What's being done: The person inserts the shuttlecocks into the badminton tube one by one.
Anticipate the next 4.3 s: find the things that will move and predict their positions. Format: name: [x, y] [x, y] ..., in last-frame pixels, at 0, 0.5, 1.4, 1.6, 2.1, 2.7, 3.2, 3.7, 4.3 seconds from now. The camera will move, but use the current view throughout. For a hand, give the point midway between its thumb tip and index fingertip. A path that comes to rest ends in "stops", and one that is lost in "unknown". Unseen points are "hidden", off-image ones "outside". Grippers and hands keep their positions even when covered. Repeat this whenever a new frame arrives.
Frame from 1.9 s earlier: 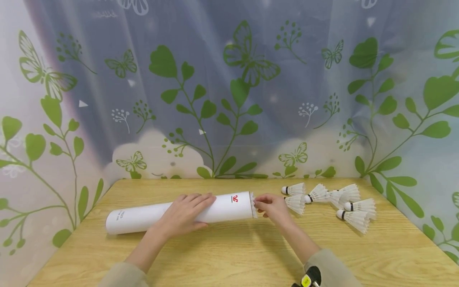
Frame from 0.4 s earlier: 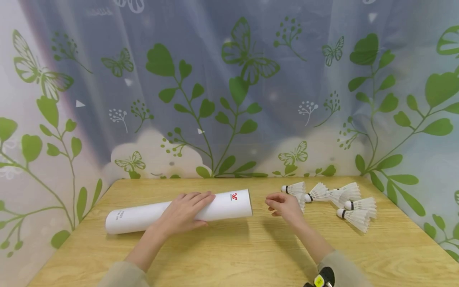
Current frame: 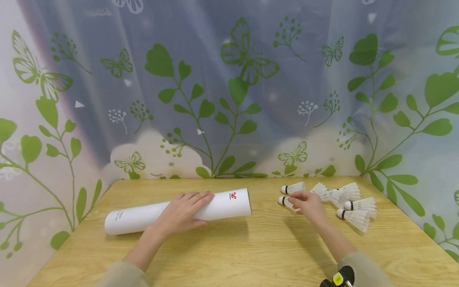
white feather shuttlecock: [289, 203] [293, 203] [296, 204] [294, 203] [288, 201] [275, 201] [260, 205] [254, 206] [250, 206]
right hand: [286, 194] [298, 196] [298, 199] [297, 197] [292, 195] [281, 193] [267, 199] [255, 200] [253, 200]

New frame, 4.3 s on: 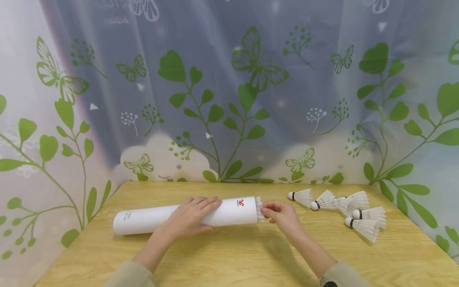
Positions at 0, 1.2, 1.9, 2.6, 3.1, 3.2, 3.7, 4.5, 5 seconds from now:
white feather shuttlecock: [301, 197] [301, 197] [301, 197] [301, 197] [302, 197] [302, 198] [300, 200] [290, 201] [278, 206]
right hand: [260, 205] [257, 207] [290, 195] [306, 192] [304, 191] [303, 191] [301, 193] [294, 192] [283, 197]

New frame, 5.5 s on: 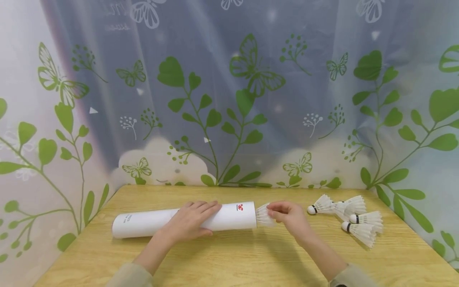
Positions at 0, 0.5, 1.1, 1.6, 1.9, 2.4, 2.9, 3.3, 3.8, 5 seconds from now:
right hand: [266, 207] [260, 207] [262, 208] [259, 210] [256, 211] [256, 213] [257, 215] [264, 209] [291, 207] [367, 218]

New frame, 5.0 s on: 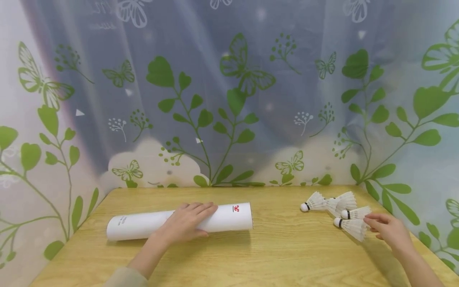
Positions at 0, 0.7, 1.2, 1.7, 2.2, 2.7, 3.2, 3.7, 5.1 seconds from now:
white feather shuttlecock: [352, 227] [350, 225] [350, 225] [346, 215] [321, 209] [300, 207] [282, 209] [265, 214] [255, 215]
right hand: [357, 213] [355, 215] [353, 216] [348, 209] [325, 202] [304, 200] [286, 202] [269, 205] [256, 209]

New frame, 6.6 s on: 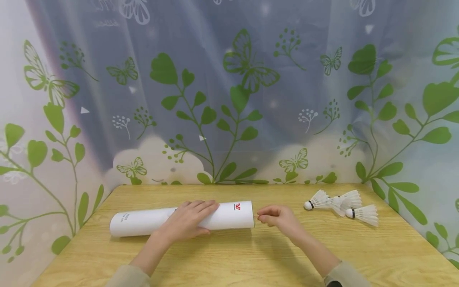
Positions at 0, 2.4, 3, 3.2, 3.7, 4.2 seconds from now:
white feather shuttlecock: [363, 214] [363, 214] [360, 216] [363, 219] [367, 219] [338, 209]

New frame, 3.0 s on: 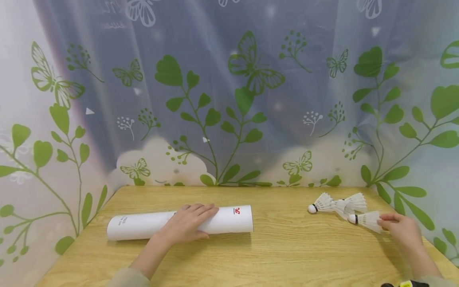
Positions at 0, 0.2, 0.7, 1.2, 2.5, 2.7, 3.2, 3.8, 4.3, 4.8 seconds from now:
white feather shuttlecock: [366, 220] [369, 223] [374, 224] [345, 214] [278, 213] [273, 214] [264, 214] [262, 215] hidden hidden
right hand: [372, 214] [375, 216] [374, 213] [345, 207] [283, 206] [277, 207] [264, 208] [262, 210] [258, 211] [256, 213]

